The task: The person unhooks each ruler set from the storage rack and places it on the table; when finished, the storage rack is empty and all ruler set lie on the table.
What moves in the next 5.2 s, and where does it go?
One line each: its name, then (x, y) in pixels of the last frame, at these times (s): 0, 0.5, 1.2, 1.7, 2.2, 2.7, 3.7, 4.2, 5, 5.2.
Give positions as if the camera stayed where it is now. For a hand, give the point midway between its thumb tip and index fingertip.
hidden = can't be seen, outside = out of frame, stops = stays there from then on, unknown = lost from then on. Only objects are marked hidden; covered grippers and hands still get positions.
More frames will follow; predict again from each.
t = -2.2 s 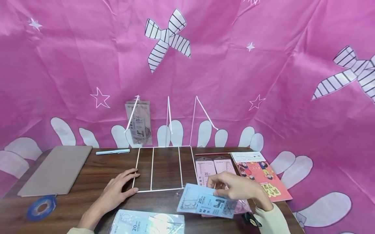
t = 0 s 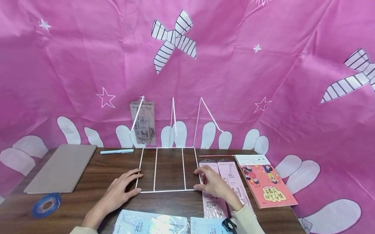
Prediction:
gray ruler set packet: (142, 123) (142, 123) (142, 123) (142, 123) (145, 124) (145, 125) (143, 132) (142, 137) (139, 146) (139, 148)
left hand: (145, 184) (145, 183) (136, 137) (138, 124) (140, 121) (142, 122) (143, 131) (141, 133) (138, 143) (137, 145)

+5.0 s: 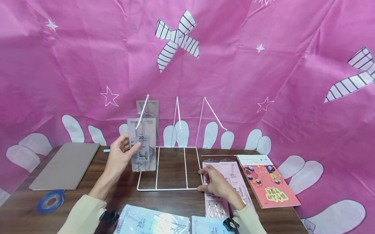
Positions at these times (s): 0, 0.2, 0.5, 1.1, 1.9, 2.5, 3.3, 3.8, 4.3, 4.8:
gray ruler set packet: (142, 144) (142, 146) (142, 149) (140, 152) (138, 158) (132, 162) (105, 174) (94, 186) stops
left hand: (141, 141) (140, 143) (140, 146) (138, 150) (136, 157) (129, 160) (101, 166) (93, 174) stops

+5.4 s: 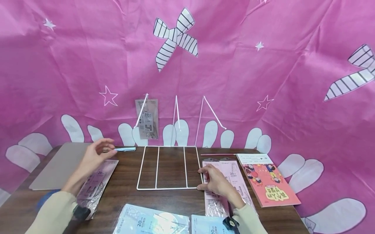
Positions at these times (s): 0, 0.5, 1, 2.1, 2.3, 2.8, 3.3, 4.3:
gray ruler set packet: (148, 119) (148, 119) (149, 120) (145, 135) (144, 138) (142, 145) (138, 153) (131, 165)
left hand: (117, 147) (138, 125) (146, 120) (142, 132) (140, 134) (138, 142) (135, 149) (128, 159)

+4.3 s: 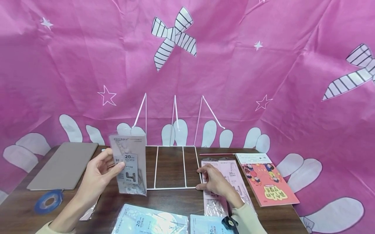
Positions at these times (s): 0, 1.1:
gray ruler set packet: (129, 165) (116, 186)
left hand: (126, 159) (114, 171)

